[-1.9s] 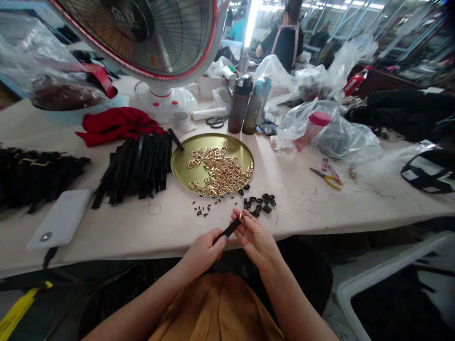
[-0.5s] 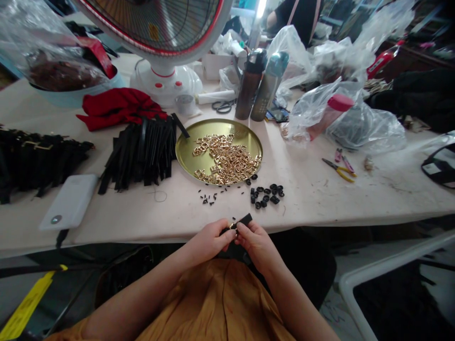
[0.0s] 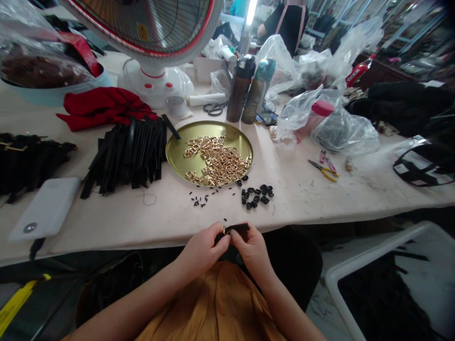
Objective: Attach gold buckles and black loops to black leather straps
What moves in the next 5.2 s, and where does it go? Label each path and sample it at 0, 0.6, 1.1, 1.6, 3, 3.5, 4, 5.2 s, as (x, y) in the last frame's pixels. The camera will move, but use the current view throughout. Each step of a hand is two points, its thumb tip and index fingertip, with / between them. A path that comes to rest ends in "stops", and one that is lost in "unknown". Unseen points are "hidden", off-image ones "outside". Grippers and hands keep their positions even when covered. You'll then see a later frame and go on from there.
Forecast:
black leather strap: (227, 232) (229, 221) (234, 213) (231, 221) (233, 229) (234, 229) (233, 244) (222, 255)
gold buckle: (225, 230) hidden hidden hidden hidden (234, 232) hidden (248, 238)
small black loop: hidden (258, 203) (250, 209) (244, 217) (242, 225) (242, 236) (243, 248) (236, 246)
left hand: (228, 236)/(225, 244) (235, 222)/(239, 223) (237, 215)/(234, 226) (234, 222)/(233, 232) (238, 229)/(238, 239) (233, 233)/(241, 224) (236, 244)/(233, 232) (236, 249)/(238, 248)
right hand: (231, 231)/(232, 232) (255, 209)/(253, 206) (252, 208)/(247, 207) (248, 217)/(241, 215) (247, 224)/(244, 221) (241, 229)/(238, 228) (245, 241)/(237, 245) (240, 240)/(244, 236)

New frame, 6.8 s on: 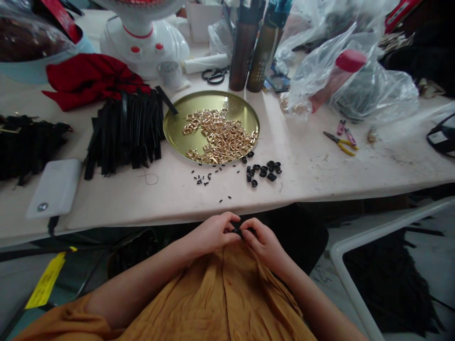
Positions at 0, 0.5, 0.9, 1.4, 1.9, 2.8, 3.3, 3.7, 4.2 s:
black leather strap: (235, 229) (233, 228) (212, 187) (201, 178) stops
gold buckle: (249, 226) (246, 223) (229, 187) stops
small black loop: (238, 231) (240, 227) (223, 188) (224, 182) stops
black leather strap: hidden hidden hidden hidden (230, 189) (222, 193) (226, 218) (229, 225) (243, 205)
small black loop: hidden hidden hidden hidden hidden (251, 155) (257, 179) (261, 190) (253, 194)
left hand: (237, 237)/(240, 225) (233, 235)/(227, 243) (205, 176)/(203, 175) (132, 137)/(124, 138) (230, 210)/(236, 204) (227, 188)/(237, 187) (236, 210)/(245, 213) (237, 222)/(246, 221) (249, 202)/(246, 214)
right hand: (244, 232)/(242, 233) (246, 228)/(240, 218) (226, 187)/(226, 180) (228, 189)/(226, 180) (245, 171)/(245, 169) (252, 156)/(254, 155) (260, 179)/(262, 182) (264, 186)/(266, 186) (260, 187)/(256, 185)

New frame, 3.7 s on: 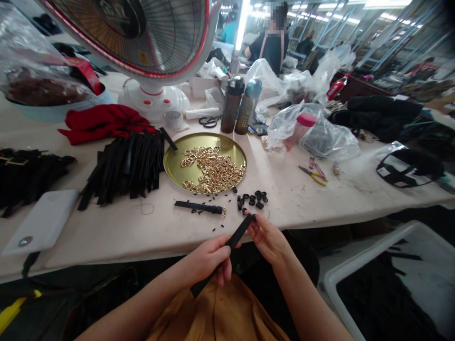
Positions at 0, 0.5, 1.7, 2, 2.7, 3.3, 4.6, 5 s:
black leather strap: (224, 255) (236, 233) (239, 238) (230, 226) (200, 206) (203, 202) (214, 210) (215, 209)
small black loop: (252, 218) (245, 222) (244, 233) (232, 224) hidden hidden hidden hidden
gold buckle: hidden hidden hidden hidden (225, 177) (219, 196) (226, 212) (232, 213)
left hand: (232, 250)/(240, 249) (242, 230)/(240, 242) (242, 243)/(248, 242) (231, 226)/(229, 207) (203, 206)/(204, 213) (215, 194)/(214, 198) (224, 208)/(223, 213) (218, 211)/(220, 214)
right hand: (254, 214)/(256, 214) (251, 215)/(247, 213) (250, 227)/(247, 222) (233, 226)/(230, 223) (225, 179)/(225, 178) (220, 192)/(221, 194) (230, 207)/(228, 214) (234, 210)/(233, 212)

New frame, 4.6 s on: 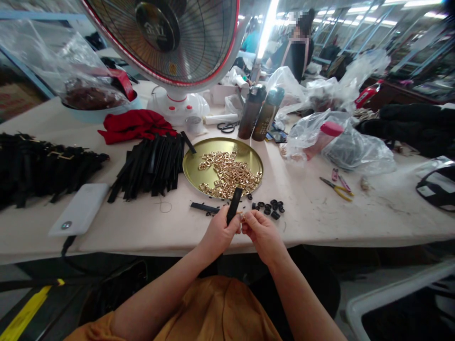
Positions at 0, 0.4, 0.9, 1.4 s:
black leather strap: (231, 214) (231, 213) (244, 230) (242, 233)
gold buckle: (242, 218) (248, 220) (245, 230) (240, 235)
left hand: (241, 214)/(239, 218) (235, 216)/(236, 219) (242, 235)/(242, 244) (242, 229)/(239, 241)
right hand: (247, 213)/(244, 220) (251, 217)/(249, 218) (252, 225)/(250, 221) (243, 235)/(243, 230)

